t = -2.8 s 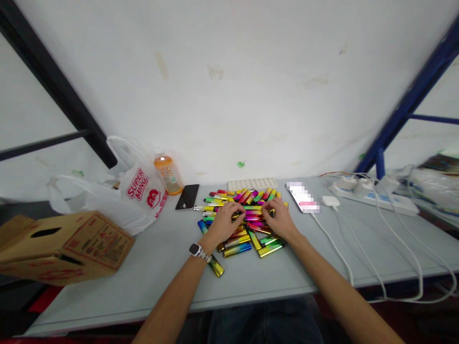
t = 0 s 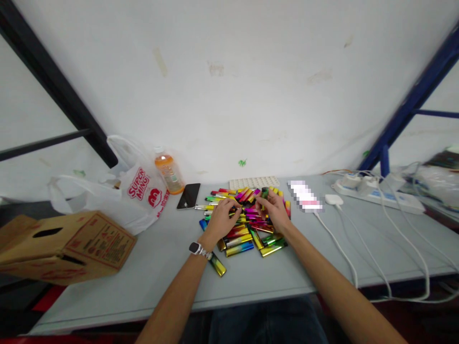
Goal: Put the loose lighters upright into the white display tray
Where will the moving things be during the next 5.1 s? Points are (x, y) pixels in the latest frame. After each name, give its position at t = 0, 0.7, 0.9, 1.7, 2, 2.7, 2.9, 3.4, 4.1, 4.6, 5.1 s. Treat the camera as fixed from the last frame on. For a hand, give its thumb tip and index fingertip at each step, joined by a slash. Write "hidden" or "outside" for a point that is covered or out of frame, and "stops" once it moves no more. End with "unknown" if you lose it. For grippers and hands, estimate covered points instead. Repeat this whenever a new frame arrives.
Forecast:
green and gold lighter: (264, 195) (267, 198) (266, 198) (264, 196) (257, 193) (250, 174) stops
magenta and gold lighter: hidden hidden hidden hidden hidden hidden hidden (238, 195) (238, 187) (249, 191) (252, 194)
left hand: (241, 209)/(242, 210) (241, 209)/(241, 210) (241, 209)/(242, 210) (241, 209)/(242, 210) (241, 209)/(241, 210) (238, 196)/(240, 194) (239, 197)/(239, 195) (240, 198)/(239, 194) (243, 187)/(242, 187) (248, 195)/(247, 192) (248, 202)/(249, 206)
right hand: (257, 197)/(260, 198) (264, 192)/(269, 209) (265, 193)/(268, 210) (258, 193)/(258, 197) (255, 196)/(252, 190) (252, 172)/(251, 173) (253, 171)/(251, 172) (252, 169)/(250, 171) (248, 177)/(250, 165) (248, 190)/(247, 208) (255, 190)/(261, 206)

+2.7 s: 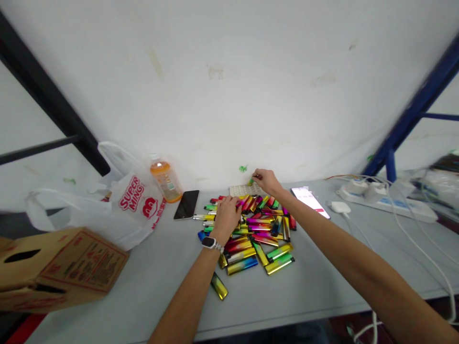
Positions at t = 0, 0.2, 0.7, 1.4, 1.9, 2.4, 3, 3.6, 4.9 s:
magenta and gold lighter: hidden hidden (240, 204) (240, 197) (253, 202) (255, 205) (258, 205) (256, 205) (247, 180)
left hand: (240, 205)/(241, 203) (241, 205)/(241, 203) (241, 206)/(241, 203) (246, 197)/(244, 196) (251, 206)/(250, 202) (251, 212)/(252, 217) (252, 214)/(253, 217) (251, 214)/(251, 217) (246, 207)/(245, 206)
right hand: (254, 179)/(253, 179) (255, 177)/(252, 178) (254, 175)/(252, 177) (250, 184)/(251, 171) (252, 201)/(250, 220) (259, 200)/(265, 217) (265, 201)/(267, 221) (258, 202)/(261, 208) (248, 180)/(246, 178)

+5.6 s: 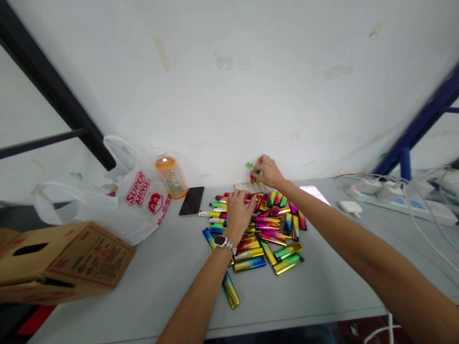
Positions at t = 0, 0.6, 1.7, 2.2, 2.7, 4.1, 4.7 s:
red and gold lighter: (249, 198) (245, 196) (263, 204) (263, 204) (262, 205) (246, 176) (247, 178)
left hand: (254, 197)/(252, 197) (254, 195)/(251, 195) (258, 213)/(257, 215) (258, 214)/(257, 216) (258, 215)/(257, 216) (240, 212)/(250, 212) (243, 209)/(249, 205)
right hand: (252, 173)/(253, 172) (258, 178)/(251, 165) (268, 199)/(272, 212) (268, 200)/(273, 215) (266, 199)/(271, 203) (247, 175)/(245, 176) (249, 176)/(244, 173)

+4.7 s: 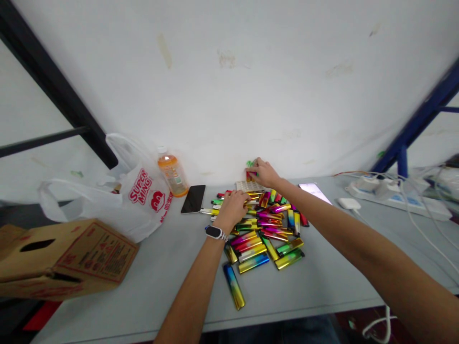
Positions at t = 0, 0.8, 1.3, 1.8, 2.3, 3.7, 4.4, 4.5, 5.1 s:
pink and gold lighter: (242, 198) (264, 196) (267, 200) (268, 201) (268, 200) (248, 177) (243, 176) stops
left hand: (245, 207)/(250, 202) (268, 201)/(263, 201) (258, 200)/(257, 207) (261, 205)/(260, 211) (261, 205)/(260, 211) (243, 209)/(248, 206) (238, 208)/(246, 205) (234, 209)/(243, 205) (241, 205)/(246, 200)
right hand: (250, 174)/(245, 171) (269, 193)/(269, 200) (273, 195)/(277, 210) (278, 195)/(279, 212) (273, 195)/(277, 211) (250, 177)/(249, 176) (242, 172)/(242, 171) (243, 173)/(242, 172) (256, 186)/(253, 181)

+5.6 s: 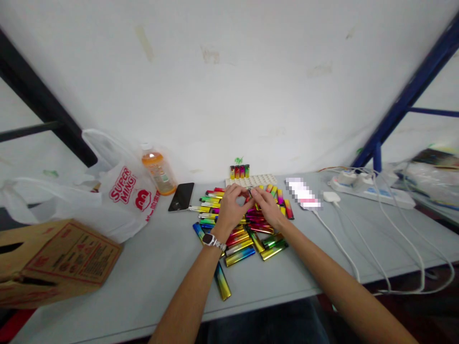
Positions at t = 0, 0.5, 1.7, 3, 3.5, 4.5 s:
gold metallic lighter: (245, 192) (268, 195) hidden (226, 175) (227, 174) (229, 172)
left hand: (253, 196)/(249, 198) (254, 203)/(250, 205) (253, 206)/(251, 206) (245, 205)/(245, 205) (243, 203)/(244, 204) (246, 195)/(242, 197)
right hand: (251, 191)/(249, 201) (268, 183)/(267, 203) unknown

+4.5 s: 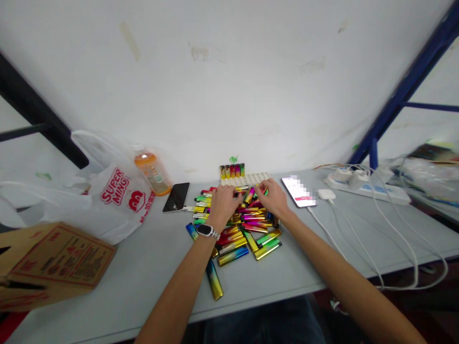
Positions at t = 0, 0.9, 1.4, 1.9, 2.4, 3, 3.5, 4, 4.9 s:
red metallic lighter: (240, 192) (255, 192) (254, 195) (248, 191) (243, 172) stops
blue and gold lighter: hidden hidden hidden hidden (235, 202) (236, 191) (233, 190) (247, 191) (254, 194)
left hand: (240, 194)/(237, 197) (243, 202)/(243, 203) (236, 205)/(240, 204) (233, 205)/(237, 203) (238, 206)/(239, 205) (239, 195)/(240, 184) (238, 189)/(229, 189) (241, 193)/(236, 196) (241, 199)/(240, 204)
right hand: (255, 187)/(259, 192) (252, 181)/(252, 198) (254, 182)/(253, 199) (247, 183)/(248, 185) (245, 172)/(242, 168) (245, 169)/(242, 166) (243, 171)/(240, 172) (248, 181)/(249, 184) (253, 184)/(252, 198)

